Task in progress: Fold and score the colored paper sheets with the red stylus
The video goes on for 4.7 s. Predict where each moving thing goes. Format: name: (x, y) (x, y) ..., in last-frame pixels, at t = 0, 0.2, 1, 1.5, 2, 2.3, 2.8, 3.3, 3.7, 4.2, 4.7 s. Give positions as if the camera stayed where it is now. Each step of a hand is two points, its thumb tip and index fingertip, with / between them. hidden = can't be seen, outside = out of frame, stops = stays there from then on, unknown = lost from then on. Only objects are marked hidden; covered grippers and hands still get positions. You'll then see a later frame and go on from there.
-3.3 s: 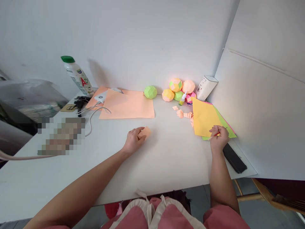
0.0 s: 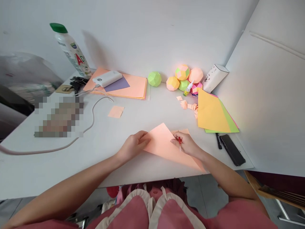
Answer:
large peach paper sheet: (168, 145) (166, 133) (170, 139) (168, 138) (165, 132) (162, 130) (158, 128) stops
red stylus pen: (179, 140) (180, 133) (179, 132) (178, 134) stops
left hand: (149, 140)/(147, 140) (150, 140)/(149, 134) (154, 143)/(157, 138) (161, 160)/(161, 143) (161, 161)/(159, 143) (159, 160)/(159, 143) (159, 159)/(158, 143) (159, 161)/(158, 143) stops
right hand: (171, 139)/(178, 142) (172, 134)/(180, 136) (173, 132)/(171, 129) (176, 134)/(172, 133) (179, 133)/(171, 131) stops

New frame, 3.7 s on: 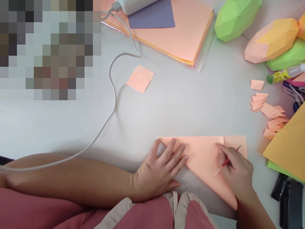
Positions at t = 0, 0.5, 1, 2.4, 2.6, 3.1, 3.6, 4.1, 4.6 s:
left hand: (181, 185)/(188, 156) (180, 186)/(187, 155) (180, 186)/(186, 155) (177, 179)/(182, 153) (176, 180)/(182, 153) (177, 179)/(182, 152) (178, 180)/(182, 151) (177, 180)/(182, 151) (176, 178)/(179, 149)
right hand: (223, 153)/(216, 148) (224, 153)/(215, 147) (223, 153)/(216, 146) (229, 156)/(220, 143) (229, 156)/(220, 142) stops

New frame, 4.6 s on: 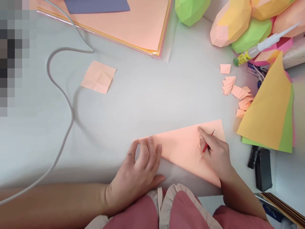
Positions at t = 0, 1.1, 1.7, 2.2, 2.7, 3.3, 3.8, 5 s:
red stylus pen: (206, 147) (203, 148) (203, 148) (203, 147) (203, 146) (203, 146) (202, 146) (200, 145)
left hand: (162, 173)/(160, 145) (162, 171)/(158, 143) (163, 169)/(145, 143) (161, 163)/(147, 144) (153, 181)/(153, 147) (147, 185)/(155, 151) (153, 178)/(154, 153) (172, 154)/(172, 146)

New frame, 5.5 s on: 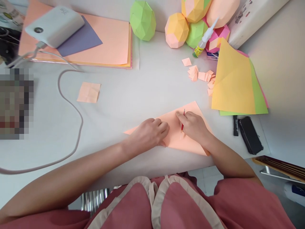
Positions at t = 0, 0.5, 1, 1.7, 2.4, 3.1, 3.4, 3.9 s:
large peach paper sheet: (174, 131) (175, 135) (176, 133) (185, 127) (181, 133) (182, 133) (182, 136) (171, 137)
red stylus pen: (183, 125) (182, 125) (182, 125) (166, 148) (192, 155) (217, 164) (219, 151) (178, 137)
left hand: (166, 140)/(160, 132) (173, 129)/(167, 134) (171, 126)/(171, 126) (173, 130)/(176, 120) (171, 128)/(173, 123) (173, 130)/(172, 122) (171, 132)/(172, 123) (161, 130)/(165, 125)
right hand: (187, 120)/(177, 113) (186, 121)/(177, 113) (185, 121)/(177, 114) (171, 139)/(170, 124) (192, 151)/(199, 136) (208, 158)/(221, 145) (208, 143)/(204, 136) (177, 127)/(169, 123)

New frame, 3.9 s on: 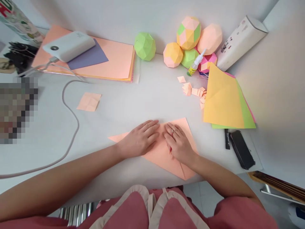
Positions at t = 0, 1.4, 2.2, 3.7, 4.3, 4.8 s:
large peach paper sheet: (163, 148) (156, 144) (171, 148) (170, 146) (170, 146) (161, 131)
red stylus pen: (171, 148) (163, 155) (191, 121) (179, 121) (179, 121) (189, 115)
left hand: (154, 140)/(158, 135) (135, 143)/(138, 126) (167, 147)/(166, 129) (170, 153)/(167, 130) (170, 153)/(167, 130) (160, 140)/(159, 119)
right hand: (170, 137)/(162, 133) (157, 156)/(160, 139) (181, 117)/(171, 121) (168, 120)/(174, 123) (167, 120)/(174, 123) (178, 111)/(175, 114)

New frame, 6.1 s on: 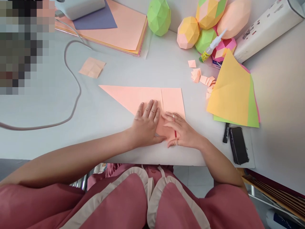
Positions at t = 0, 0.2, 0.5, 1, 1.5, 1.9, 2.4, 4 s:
red stylus pen: (175, 133) (189, 135) (184, 142) (182, 144) (182, 144) (182, 144) (183, 141) (101, 61)
right hand: (166, 146)/(165, 130) (188, 133)/(173, 136) (172, 142)/(175, 145) (171, 142)/(175, 145) (171, 143)/(175, 145) (171, 142)/(175, 145) (171, 140)/(176, 143) (100, 68)/(99, 66)

